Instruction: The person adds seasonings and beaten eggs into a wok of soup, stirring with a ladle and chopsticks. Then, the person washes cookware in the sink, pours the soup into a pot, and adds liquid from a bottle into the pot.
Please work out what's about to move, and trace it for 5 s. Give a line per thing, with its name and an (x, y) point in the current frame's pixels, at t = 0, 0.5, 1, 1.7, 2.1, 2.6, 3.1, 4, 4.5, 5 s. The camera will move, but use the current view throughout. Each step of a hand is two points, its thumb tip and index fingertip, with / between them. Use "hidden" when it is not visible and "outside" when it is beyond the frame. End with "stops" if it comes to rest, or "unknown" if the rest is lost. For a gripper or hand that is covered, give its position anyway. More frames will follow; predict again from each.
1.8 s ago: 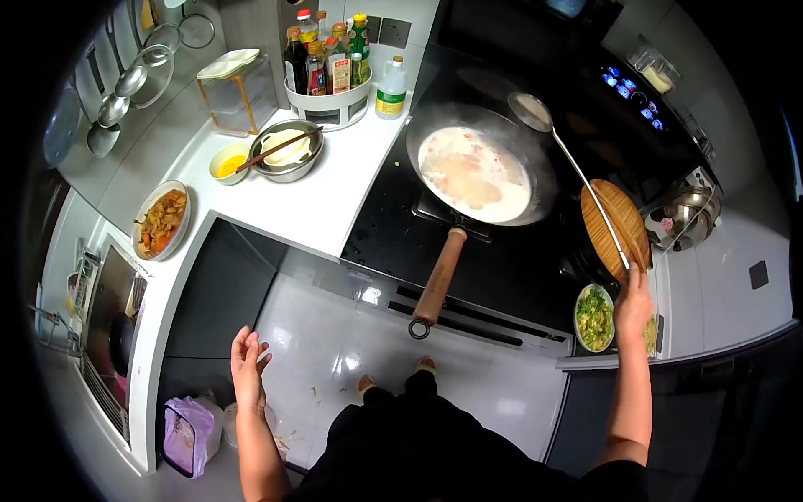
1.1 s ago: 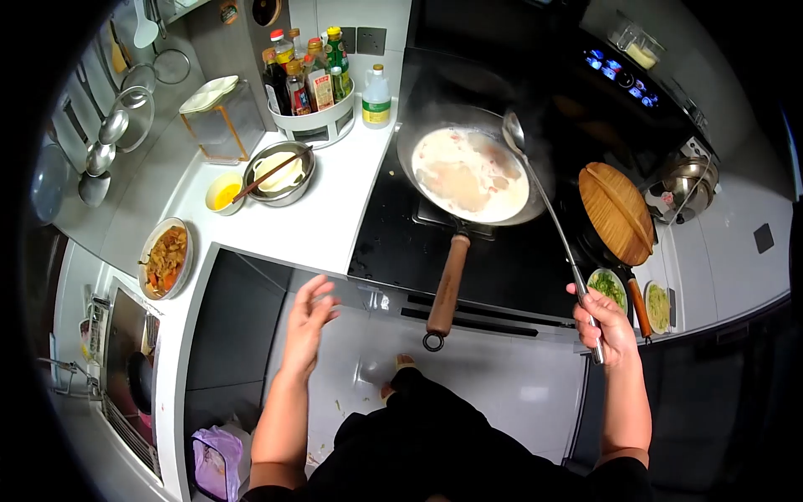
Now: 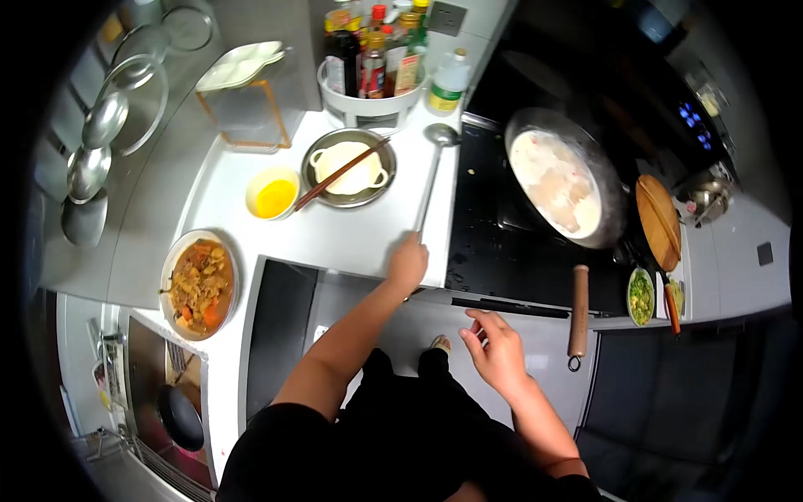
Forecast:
long steel ladle: (427, 195) (445, 232) stops
small white egg bowl: (274, 193) (274, 193) (267, 181) (454, 162) (528, 151) (553, 148) (562, 147) (584, 150) (593, 159) (602, 181)
pair of long brown chopsticks: (341, 173) (339, 174) (576, 135) (599, 199) (610, 198) (588, 188) (580, 175) (664, 195) (629, 196) (629, 222)
left hand: (423, 246)/(417, 239) (273, 221)/(268, 227) (265, 206)/(265, 196) (431, 173)/(434, 165) (516, 151)/(510, 149) (546, 142)/(536, 143) (554, 138)/(545, 141) (584, 135)/(569, 135) (599, 146)/(580, 136) (610, 175)/(588, 152)
right hand: (464, 332)/(470, 315) (335, 183)/(324, 175) (560, 112)/(555, 121) (608, 189)/(604, 193) (617, 189)/(612, 194) (596, 180)/(592, 184) (589, 174)/(584, 176) (687, 190)/(677, 188) (656, 194)/(644, 193) (650, 220)/(640, 220)

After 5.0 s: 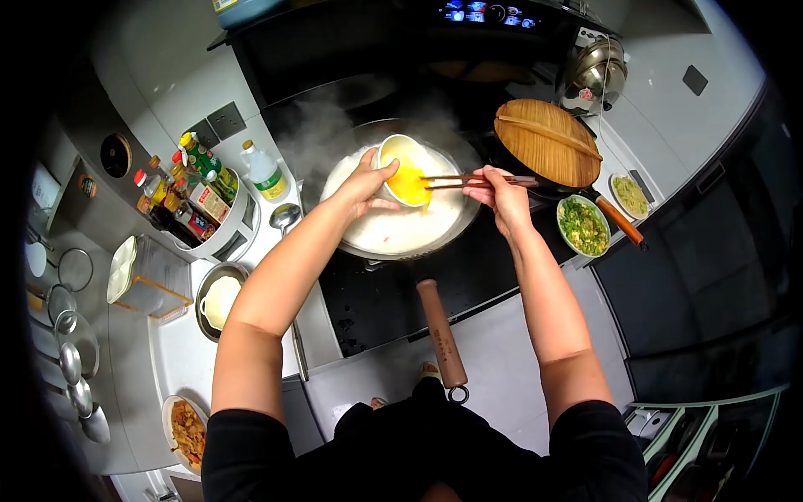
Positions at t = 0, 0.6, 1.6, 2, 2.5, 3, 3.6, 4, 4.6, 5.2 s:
small white egg bowl: (406, 171) (372, 136) (407, 129) (348, 124) (368, 138) (389, 122) (320, 133) (365, 142) (386, 112) (323, 161)
pair of long brown chopsticks: (479, 181) (444, 148) (472, 144) (418, 126) (440, 145) (457, 135) (378, 139) (432, 145) (454, 127) (396, 154)
left hand: (400, 162)/(377, 152) (369, 130)/(345, 125) (403, 121)/(382, 121) (344, 115)/(323, 116) (360, 126)/(347, 128) (383, 114)/(364, 113) (319, 125)/(295, 125) (360, 134)/(341, 131) (387, 109)/(360, 105) (311, 156)/(294, 154)
right hand: (488, 166)/(478, 175) (451, 135)/(443, 141) (484, 133)/(473, 139) (426, 114)/(415, 120) (453, 128)/(441, 137) (473, 123)/(461, 129) (394, 120)/(385, 129) (456, 129)/(445, 136) (465, 114)/(455, 120) (415, 130)/(406, 142)

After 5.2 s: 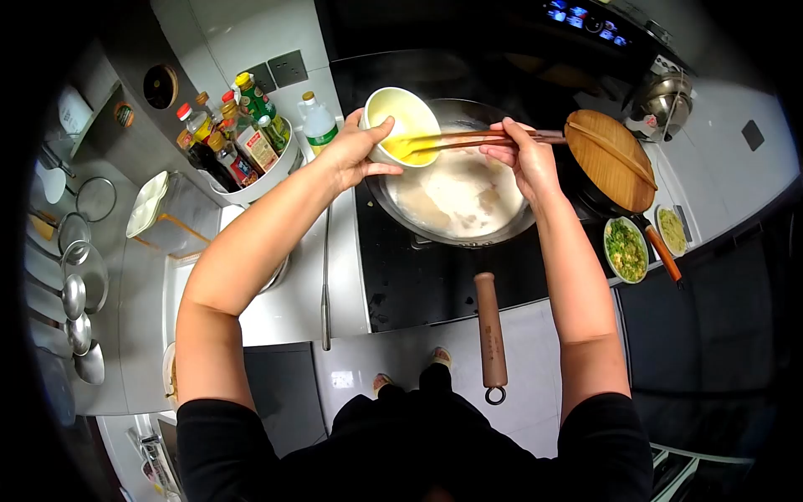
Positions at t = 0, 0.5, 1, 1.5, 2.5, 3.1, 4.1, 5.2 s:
small white egg bowl: (403, 127) (494, 149) (443, 158) (450, 162) (415, 112) (462, 102) (438, 112) (504, 109)
pair of long brown chopsticks: (483, 138) (563, 185) (504, 166) (520, 185) (480, 142) (524, 137) (491, 140) (556, 145)
left hand: (394, 118)/(369, 113) (491, 143)/(471, 120) (439, 148)/(434, 124) (443, 154)/(441, 128) (403, 104)/(397, 98) (453, 93)/(440, 80) (436, 108)/(417, 82) (493, 121)/(498, 76)
right hand: (508, 119)/(496, 128) (581, 173)/(568, 179) (530, 147)/(519, 155) (546, 172)/(532, 175) (507, 128)/(493, 133) (548, 126)/(536, 131) (508, 128)/(497, 131) (569, 141)/(559, 139)

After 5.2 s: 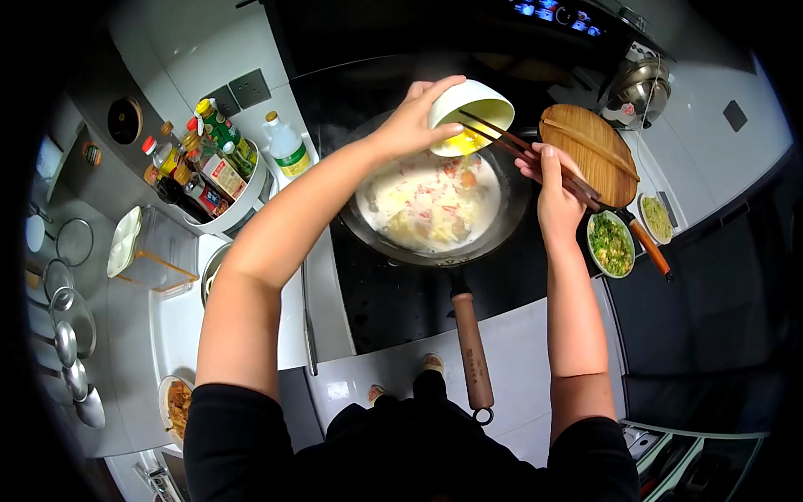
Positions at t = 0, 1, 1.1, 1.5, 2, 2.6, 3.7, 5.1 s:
small white egg bowl: (470, 118) (370, 90) (378, 90) (370, 100) (422, 139) (469, 215) (405, 168) (420, 177)
pair of long brown chopsticks: (529, 154) (449, 156) (453, 151) (493, 170) (556, 204) (606, 246) (484, 236) (513, 224)
left hand: (460, 132)/(462, 82) (369, 110)/(354, 51) (376, 113)/(366, 50) (385, 122)/(366, 65) (420, 118)/(398, 108) (475, 219)/(463, 176) (393, 151)/(371, 141) (405, 139)/(404, 147)
right hand: (544, 149)/(533, 146) (456, 129)/(445, 142) (434, 124)/(423, 136) (498, 156)/(494, 162) (566, 187)/(554, 194) (635, 243)/(615, 236) (515, 226)/(494, 229) (532, 228)/(522, 224)

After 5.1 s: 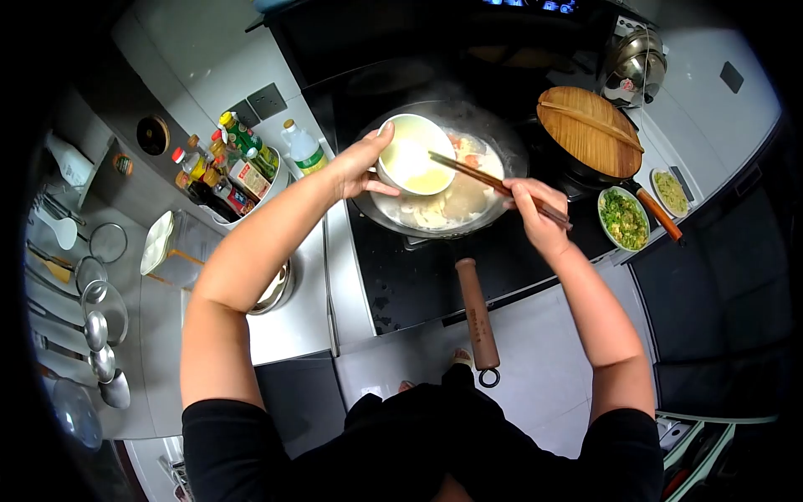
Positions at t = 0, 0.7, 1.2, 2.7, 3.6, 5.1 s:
small white egg bowl: (415, 156) (427, 183) (411, 164) (454, 124) (400, 121) (436, 117)
pair of long brown chopsticks: (499, 186) (501, 153) (485, 171) (520, 205) (507, 180) (529, 172)
left hand: (396, 123)/(400, 133) (390, 169)/(418, 187) (367, 156)/(395, 161) (456, 154)/(459, 102) (391, 112)/(382, 78) (421, 109)/(419, 72)
right hand: (516, 186)/(508, 185) (496, 138)/(492, 150) (489, 154)/(481, 164) (530, 191)/(515, 197) (523, 176)/(510, 176) (548, 185)/(544, 178)

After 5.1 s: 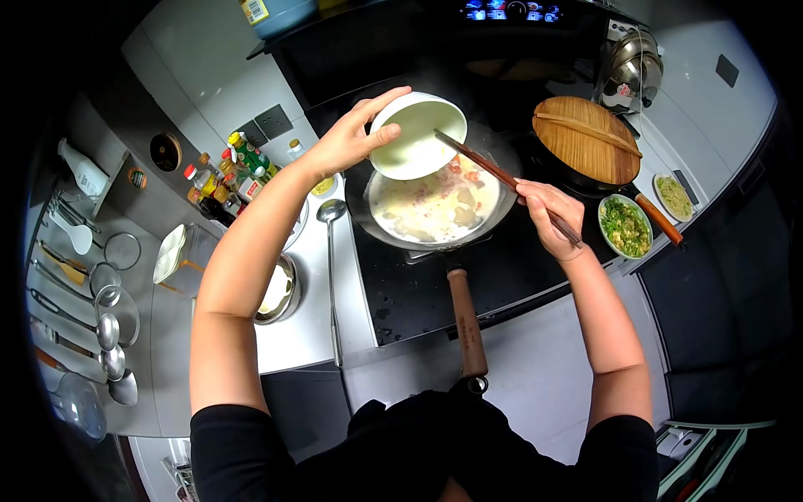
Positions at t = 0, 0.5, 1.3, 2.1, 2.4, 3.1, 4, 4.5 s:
small white egg bowl: (418, 136) (422, 118) (365, 145) (263, 401) (245, 487) outside outside outside
pair of long brown chopsticks: (509, 182) (510, 200) (518, 124) (416, 174) (236, 302) (219, 492) (227, 481) hidden
left hand: (401, 129)/(402, 93) (418, 149)/(421, 96) (360, 145)/(338, 112) (240, 429)/(252, 410) outside/(244, 498) outside (236, 491)/(241, 485) (236, 470)/(240, 478)
right hand: (529, 194)/(524, 188) (527, 196)/(515, 196) (548, 116)/(529, 116) (409, 162)/(413, 159) (218, 293)/(234, 286) (213, 488)/(218, 488) (241, 493)/(236, 493) (333, 443)/(330, 431)

